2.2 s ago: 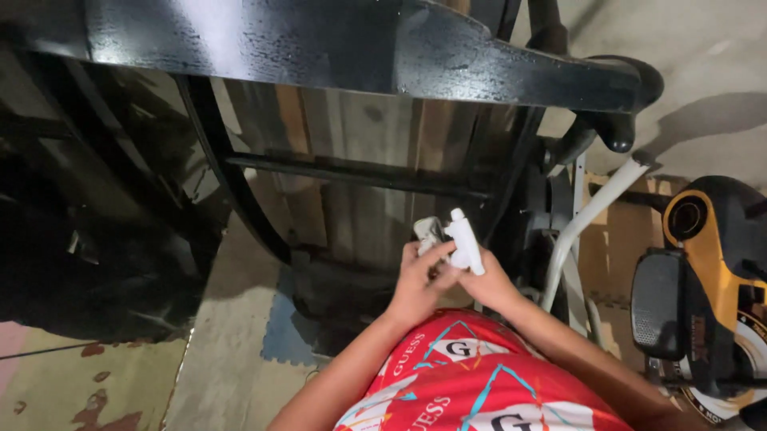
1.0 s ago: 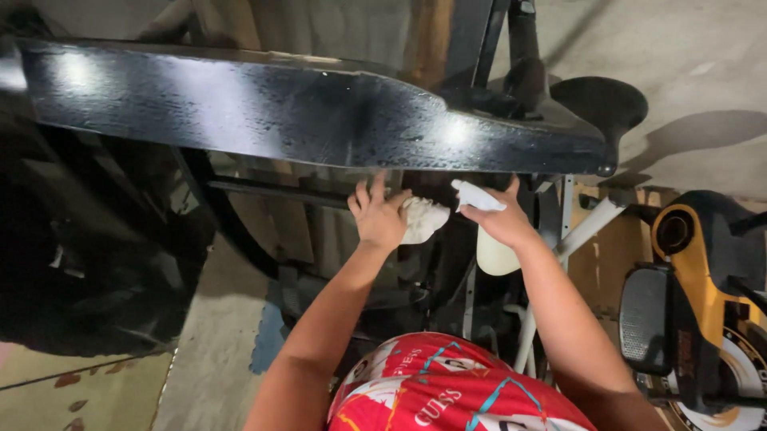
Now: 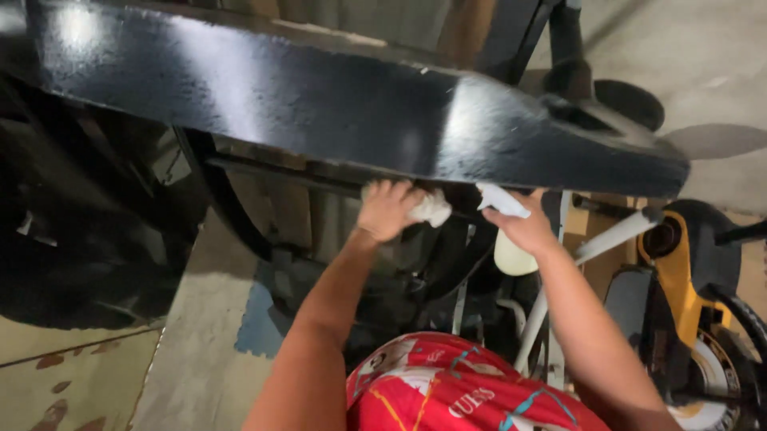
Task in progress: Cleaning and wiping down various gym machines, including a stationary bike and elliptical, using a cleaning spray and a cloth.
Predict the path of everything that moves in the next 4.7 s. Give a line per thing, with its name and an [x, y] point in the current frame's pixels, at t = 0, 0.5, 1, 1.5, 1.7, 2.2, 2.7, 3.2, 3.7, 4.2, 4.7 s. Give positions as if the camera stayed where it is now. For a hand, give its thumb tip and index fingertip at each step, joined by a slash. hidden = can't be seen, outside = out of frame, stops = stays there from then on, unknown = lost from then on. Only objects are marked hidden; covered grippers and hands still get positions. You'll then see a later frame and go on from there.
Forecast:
white spray bottle: [512, 230] [464, 299] [370, 352] [338, 374] [333, 395] [382, 418] outside outside [454, 423] [434, 426] [421, 416]
white cleaning cloth: [429, 208] [323, 182] [347, 178] [306, 163] [303, 159] [433, 360] [525, 425] [542, 422] outside [522, 335] [509, 339]
left hand: [417, 221]/[423, 192] [318, 196]/[312, 165] [342, 198]/[349, 170] [305, 169]/[297, 152] [312, 184]/[307, 166] [400, 360]/[411, 353] outside/[464, 407] outside/[487, 419] outside/[467, 410] outside/[444, 410] outside/[434, 408]
right hand: [487, 215]/[490, 197] [450, 273]/[460, 250] [354, 322]/[374, 296] [320, 337]/[339, 319] [335, 359]/[352, 331] [400, 394]/[417, 374] outside/[495, 416] outside/[524, 424] outside/[559, 425] [547, 347]/[554, 330] [496, 356]/[534, 348]

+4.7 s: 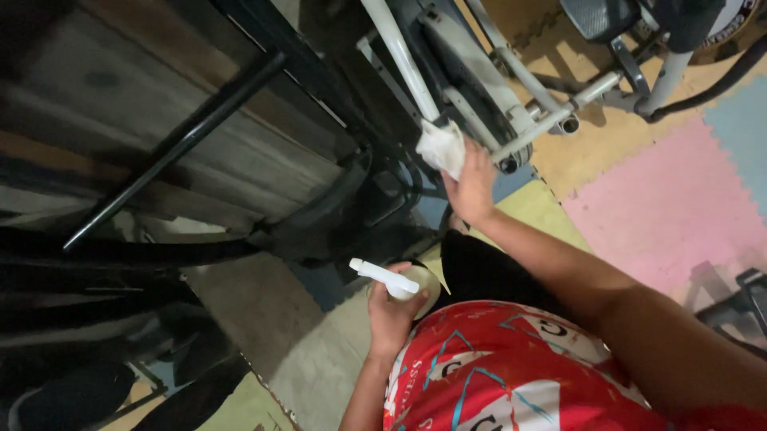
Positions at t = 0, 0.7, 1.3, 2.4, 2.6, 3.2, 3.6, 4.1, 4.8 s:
white spray bottle: [401, 285] [392, 278] [400, 267] [364, 285] [376, 289] [430, 304] [444, 290] [453, 249] [467, 236]
white cleaning cloth: [441, 147] [388, 62] [459, 169] [466, 183] [479, 248] [497, 252] [504, 233] [486, 189] [469, 173]
left hand: [426, 295]/[408, 270] [413, 288]/[397, 261] [415, 283]/[408, 255] [368, 295]/[374, 275] [389, 297]/[387, 273] [429, 311]/[453, 276] [451, 294]/[466, 275] [462, 253]/[477, 228] [473, 242]/[486, 212]
right hand: [444, 172]/[467, 133] [403, 99]/[415, 43] [464, 193]/[473, 161] [463, 220]/[482, 189] [480, 255]/[476, 241] [523, 267]/[503, 237] [523, 241]/[499, 217] [485, 179]/[475, 182] [476, 169]/[469, 169]

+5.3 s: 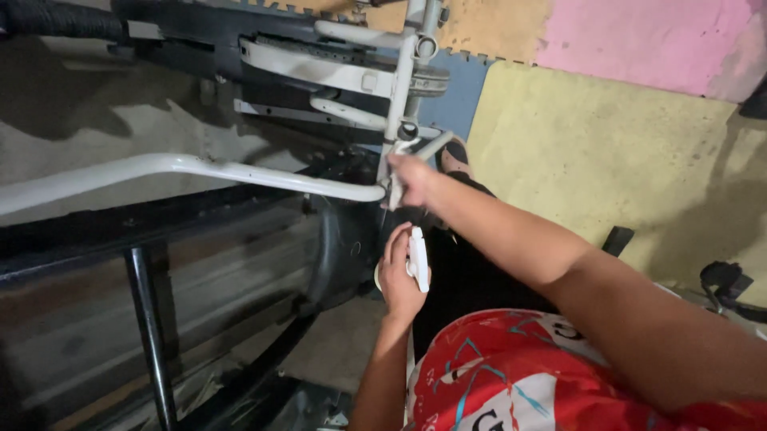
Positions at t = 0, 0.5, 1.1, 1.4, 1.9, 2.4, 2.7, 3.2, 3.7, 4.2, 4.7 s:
white spray bottle: [412, 263] [413, 256] [417, 249] [414, 244] [400, 237] [405, 235] [405, 234] [419, 206] [427, 189] [421, 198] [390, 246]
white cleaning cloth: [397, 174] [409, 163] [397, 174] [408, 163] [416, 146] [417, 156] [415, 144] [424, 141] [432, 134] [436, 137] [404, 156]
left hand: [422, 261]/[409, 228] [421, 255]/[409, 220] [425, 254]/[413, 214] [421, 245]/[414, 211] [408, 237]/[401, 207] [411, 233]/[403, 205] [411, 234]/[402, 205] [424, 205]/[421, 180] [431, 189]/[433, 165] [428, 194]/[423, 175] [394, 240]/[384, 216]
right hand: [391, 158]/[386, 167] [406, 159]/[399, 161] [402, 151]/[388, 157] [409, 152]/[404, 150] [413, 146]/[408, 140] [421, 143]/[414, 141] [420, 142]/[414, 139] [424, 138]/[422, 129] [432, 131]/[431, 126] [439, 133]/[434, 127] [405, 153]/[400, 149]

